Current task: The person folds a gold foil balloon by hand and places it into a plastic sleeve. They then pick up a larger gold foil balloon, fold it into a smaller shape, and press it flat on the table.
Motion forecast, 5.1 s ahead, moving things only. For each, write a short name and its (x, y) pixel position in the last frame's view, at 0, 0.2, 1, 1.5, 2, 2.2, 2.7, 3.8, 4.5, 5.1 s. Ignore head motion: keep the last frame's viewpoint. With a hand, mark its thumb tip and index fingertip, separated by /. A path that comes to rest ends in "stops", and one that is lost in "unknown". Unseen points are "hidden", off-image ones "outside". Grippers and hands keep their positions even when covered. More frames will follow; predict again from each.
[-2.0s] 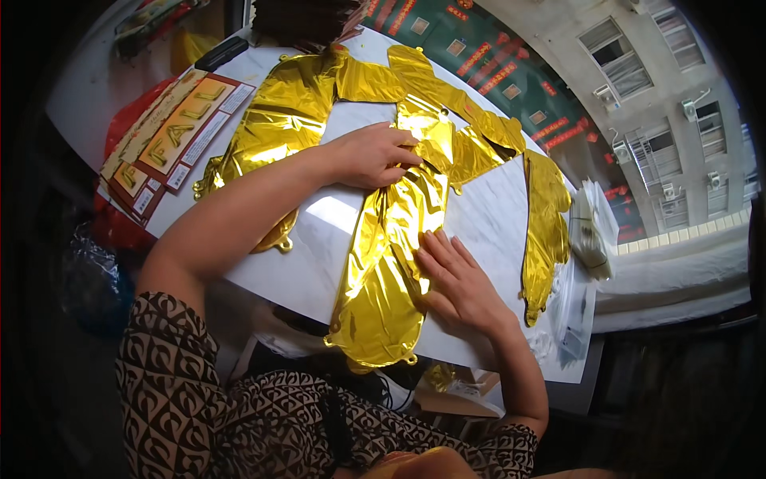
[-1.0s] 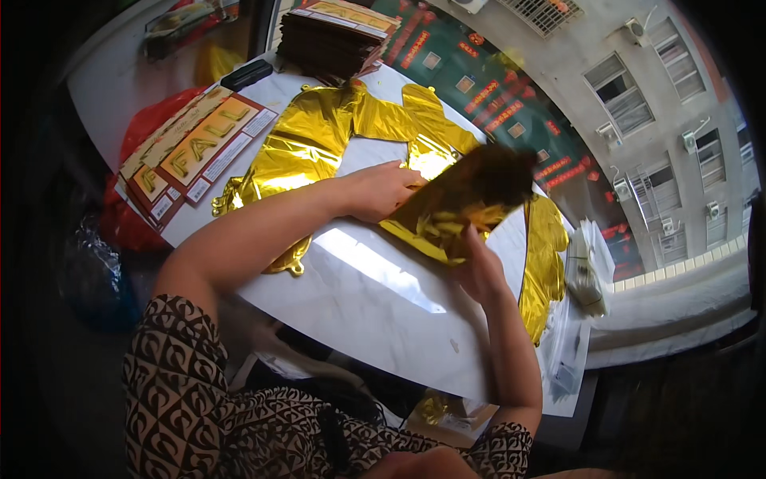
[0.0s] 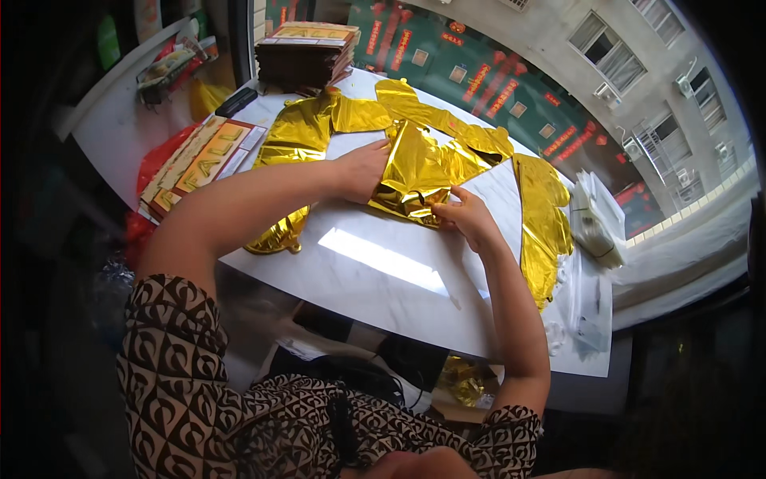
gold foil balloon: (414, 177) (413, 190) (414, 206) (415, 206) (410, 200) (413, 199) (415, 197) (410, 197) (406, 197) (405, 192)
left hand: (400, 198)/(425, 177) (390, 201)/(401, 182) (390, 218)/(374, 227) (394, 228)/(384, 199) (407, 269)/(415, 226) (412, 271)/(419, 224) unknown
right hand: (434, 205)/(447, 187) (432, 221)/(436, 199) (447, 239)/(468, 219) (440, 244)/(451, 233) (440, 219)/(445, 225) (442, 206)/(439, 213) (439, 190)/(435, 201) (435, 192)/(456, 168) (426, 240)/(428, 208) (428, 233)/(425, 206)

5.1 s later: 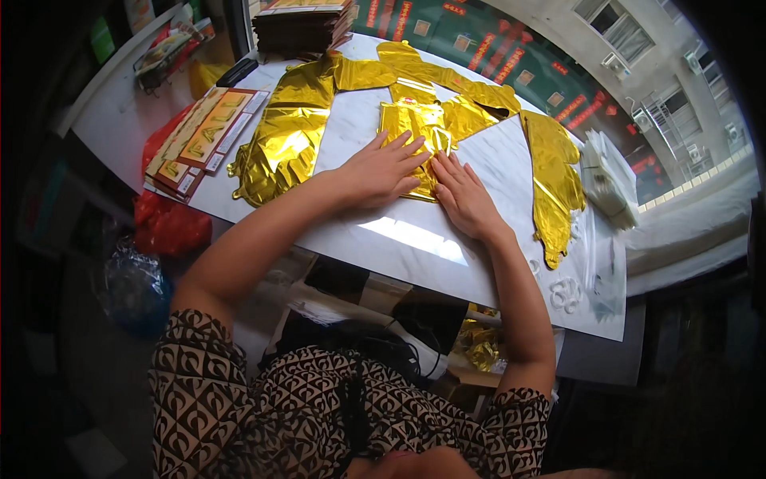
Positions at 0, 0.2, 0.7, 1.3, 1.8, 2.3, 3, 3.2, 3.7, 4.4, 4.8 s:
gold foil balloon: (414, 146) (420, 152) (416, 152) (423, 145) (430, 172) (426, 175) (426, 175) (428, 175) (437, 221) (420, 257) (421, 259)
left hand: (412, 183)/(424, 155) (411, 187)/(421, 160) (409, 188)/(420, 160) (412, 139)/(391, 101) (415, 145)/(423, 150) (406, 150)/(421, 153) (410, 154)/(428, 154) (413, 152)/(425, 152) (406, 211)/(429, 211) (420, 239)/(441, 220) (422, 239)/(440, 218)
right hand: (440, 186)/(435, 160) (457, 175)/(447, 158) (444, 145)/(450, 161) (444, 148)/(445, 148) (471, 176)/(480, 168) (470, 180)/(465, 180) (475, 178)/(466, 167) (477, 180)/(468, 169) (480, 226)/(486, 217) (479, 280)/(470, 269) (460, 285)/(444, 271)

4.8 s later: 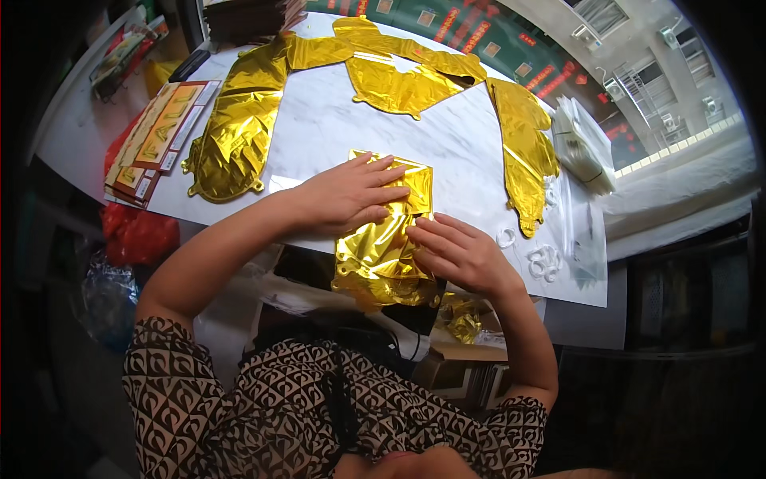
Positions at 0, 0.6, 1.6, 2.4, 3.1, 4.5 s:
right hand: (431, 260)/(412, 247) (425, 264)/(423, 260) (438, 245)/(421, 228) (437, 292)/(439, 252) (428, 271)/(416, 259) (437, 253)/(430, 233)

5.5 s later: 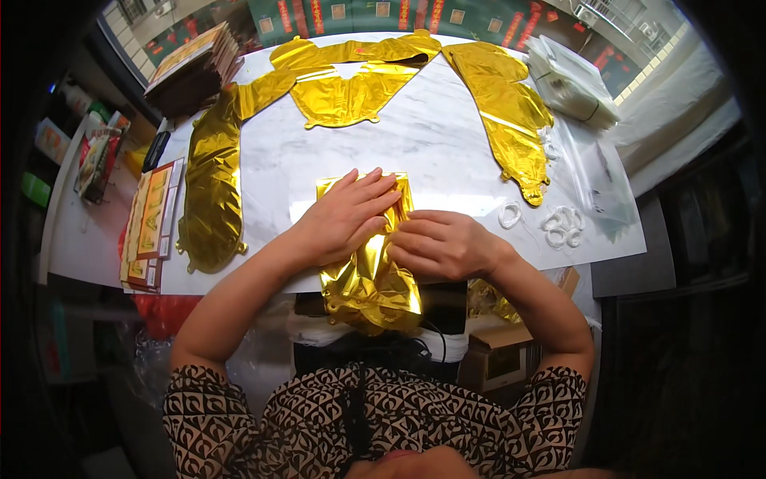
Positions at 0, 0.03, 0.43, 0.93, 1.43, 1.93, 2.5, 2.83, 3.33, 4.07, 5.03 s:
right hand: (410, 253)/(399, 243) (409, 256)/(397, 246) (419, 272)/(404, 264) (416, 271)/(403, 259) (408, 277)/(402, 266) (408, 298)/(400, 285) (439, 244)/(418, 229) (425, 246)/(398, 232) (435, 250)/(408, 235) (435, 280)/(395, 263) (434, 280)/(393, 261)

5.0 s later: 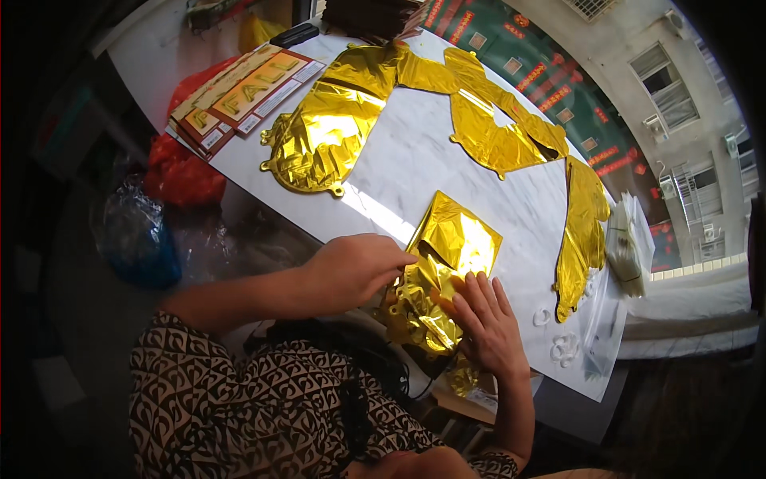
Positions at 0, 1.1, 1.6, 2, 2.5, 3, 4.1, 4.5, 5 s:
gold foil balloon: (440, 271) (437, 282) (439, 286) (439, 285) (456, 256) (451, 257) (454, 253) stops
left hand: (396, 274)/(415, 254) (453, 272)/(483, 251) (451, 275)/(485, 253) (453, 270)/(488, 247) (395, 290)/(431, 259) (406, 291)/(420, 279) (431, 329)/(464, 288) (433, 331)/(463, 284) (428, 326)/(461, 283)
right hand: (461, 329)/(450, 295) (461, 330)/(444, 299) (457, 331)/(442, 308) (460, 341)/(442, 306) (481, 304)/(467, 302) (472, 309)/(462, 294) (476, 286)/(483, 274) (479, 288)/(487, 274) (453, 318)/(470, 278)

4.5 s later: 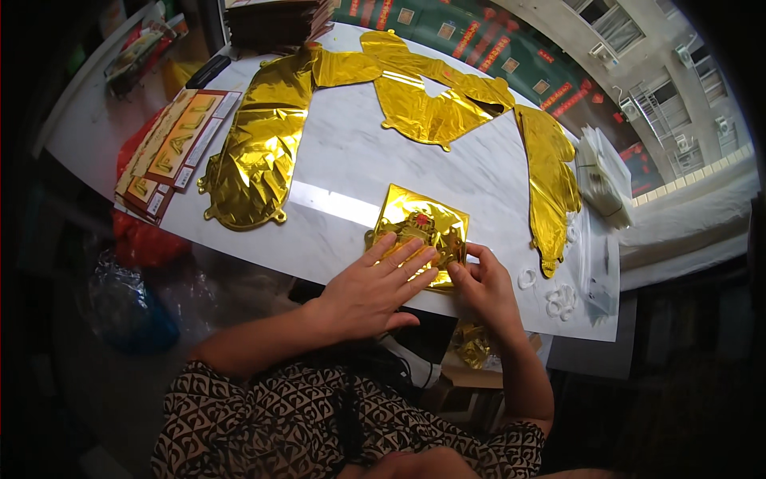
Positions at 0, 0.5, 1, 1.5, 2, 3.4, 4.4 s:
left hand: (416, 323)/(432, 269) (410, 320)/(430, 268) (403, 323)/(428, 268) (398, 323)/(430, 269) (400, 323)/(431, 267) (402, 325)/(428, 268) (373, 246)/(365, 223)
right hand: (451, 267)/(457, 250) (433, 304)/(438, 261) (465, 294)/(465, 285) (450, 274)/(452, 295) (444, 265)/(444, 263) (429, 285)/(431, 238) (428, 277)/(430, 231)

